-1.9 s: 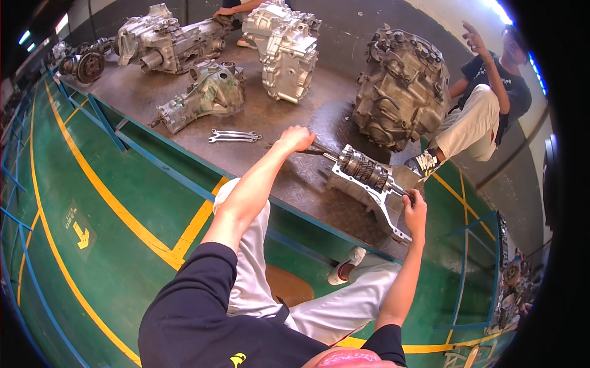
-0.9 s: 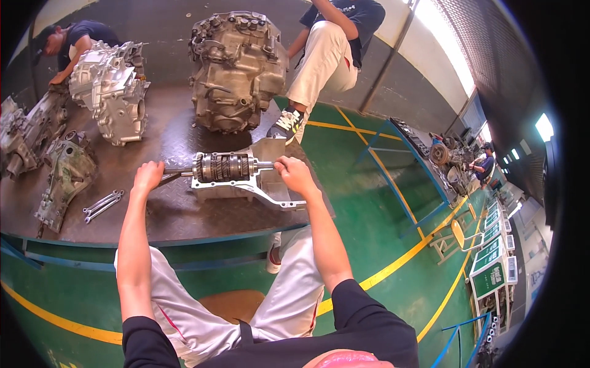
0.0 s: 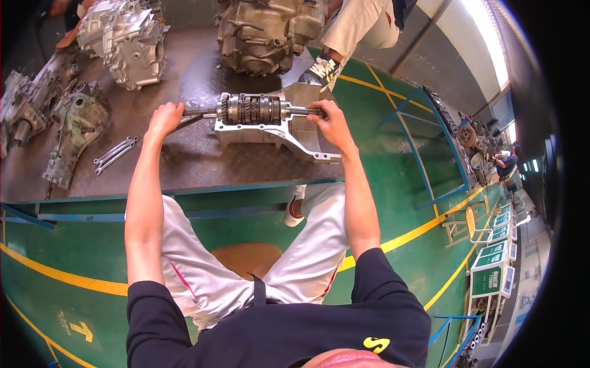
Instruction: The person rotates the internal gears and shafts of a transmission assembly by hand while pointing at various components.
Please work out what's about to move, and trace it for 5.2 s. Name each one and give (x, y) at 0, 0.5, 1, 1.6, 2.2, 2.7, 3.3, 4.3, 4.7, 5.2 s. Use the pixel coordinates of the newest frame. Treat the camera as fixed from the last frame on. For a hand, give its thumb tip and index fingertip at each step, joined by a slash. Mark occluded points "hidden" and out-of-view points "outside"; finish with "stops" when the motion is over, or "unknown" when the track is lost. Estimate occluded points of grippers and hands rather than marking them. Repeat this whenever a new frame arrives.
open transmission half-case with gear shafts: (253, 110) (248, 113) (247, 116) (238, 113) (236, 113) (234, 112) (234, 111) (256, 111) (268, 109) (253, 103)
left hand: (181, 105)/(174, 113) (177, 110)/(170, 117) (178, 110)/(170, 119) (170, 111)/(164, 121) (169, 108)/(162, 116) (169, 107)/(161, 117) (168, 105)/(161, 116) (185, 105)/(180, 112) (197, 105)/(194, 110) (209, 103)/(213, 99)
right hand: (310, 118)/(312, 108) (307, 121)/(309, 111) (306, 117)/(307, 117) (299, 116)/(299, 112) (297, 119)/(299, 110) (297, 121)/(298, 113) (296, 114)/(296, 113) (310, 109)/(314, 115) (339, 62)/(339, 50) (313, 99)/(318, 91)

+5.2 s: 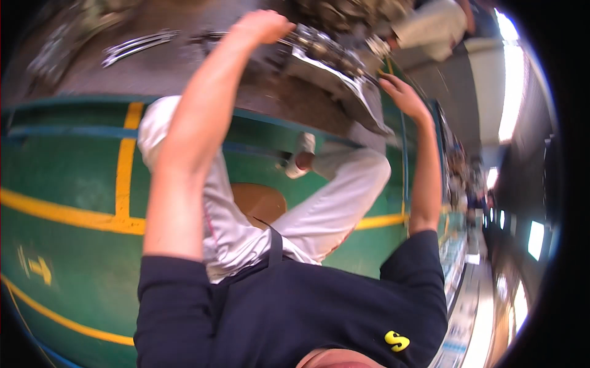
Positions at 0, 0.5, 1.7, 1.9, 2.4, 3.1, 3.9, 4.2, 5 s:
open transmission half-case with gear shafts: (330, 53) (321, 68) (323, 68) (331, 73) (342, 79) (335, 72) (330, 77) stops
left hand: (285, 31)/(287, 29) (274, 52)/(289, 37) (294, 29)/(292, 28) (313, 36)/(310, 36) (324, 47)/(316, 45) (312, 43)/(307, 41) (309, 42)/(303, 43) (312, 40)/(306, 39) (315, 40)/(311, 36)
right hand: (387, 81)/(387, 74) (361, 101)/(377, 94) (338, 134)/(342, 127) (343, 141)/(348, 130) (358, 139)/(361, 129) (351, 138)/(358, 129) (336, 143)/(346, 131) (338, 149)/(348, 132) (346, 146)/(343, 127)

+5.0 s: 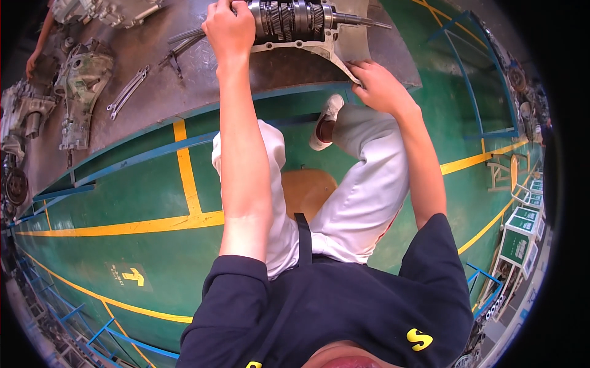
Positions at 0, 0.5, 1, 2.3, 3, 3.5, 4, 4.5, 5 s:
open transmission half-case with gear shafts: (288, 20) (288, 24) (297, 39) (301, 33) (301, 44) (330, 39) (339, 48) (308, 50) (294, 25)
left hand: (238, 0)/outside (234, 4)/(234, 1) (239, 2)/(238, 2) (243, 12)/(239, 5) (234, 13)/(235, 18) (238, 24)/(231, 18) (232, 20)/(228, 17) (224, 30)/(226, 39) (238, 22)/(235, 21)
right hand: (357, 84)/(346, 65) (358, 87)/(349, 67) (364, 87)/(360, 75) (370, 73)/(372, 58) (366, 90)/(371, 82) (364, 67)/(367, 53) (361, 69)/(366, 58) (370, 91)/(358, 69) (378, 79)/(374, 72)

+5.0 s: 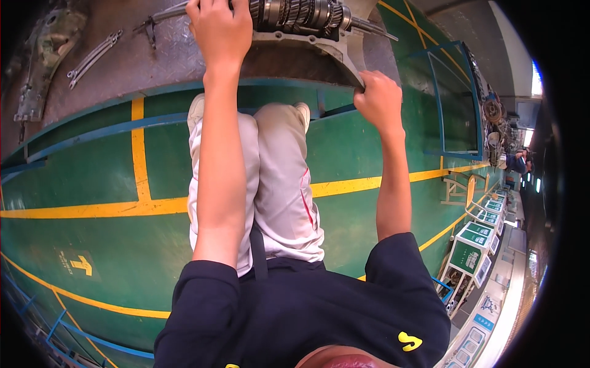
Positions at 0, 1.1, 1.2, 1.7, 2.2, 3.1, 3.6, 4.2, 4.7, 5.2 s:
open transmission half-case with gear shafts: (295, 14) (294, 22) (294, 18) (289, 1) (291, 2) (294, 2) (299, 4) (301, 0) outside outside
left hand: outside outside (236, 2)/outside (241, 18)/(224, 7) (253, 17)/outside (264, 9)/outside (273, 8)/outside (275, 5)/outside (236, 17)/outside (135, 42)/outside
right hand: (364, 87)/(361, 79) (350, 95)/(346, 81) (351, 95)/(346, 82) (363, 69)/(352, 52) (362, 74)/(353, 58) (367, 76)/(358, 63) (370, 75)/(363, 65) (360, 24)/(356, 1) (410, 75)/outside (219, 156)/(154, 41)

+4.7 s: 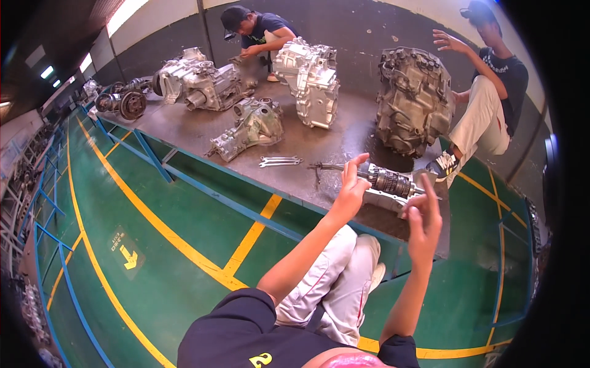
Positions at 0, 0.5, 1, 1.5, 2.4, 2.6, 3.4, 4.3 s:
left hand: (365, 184)/(363, 155) (337, 176)/(349, 145) (322, 187)/(333, 147) (318, 200)/(329, 173) (273, 158)/(283, 135) (303, 161)/(310, 146) (357, 174)/(351, 160) (400, 175)/(391, 173)
right hand: (415, 209)/(424, 176) (351, 217)/(351, 181) (330, 220)/(324, 186) (337, 219)/(334, 195) (469, 203)/(462, 184) (465, 206)/(458, 192) (426, 197)/(432, 196) (418, 208)/(433, 192)

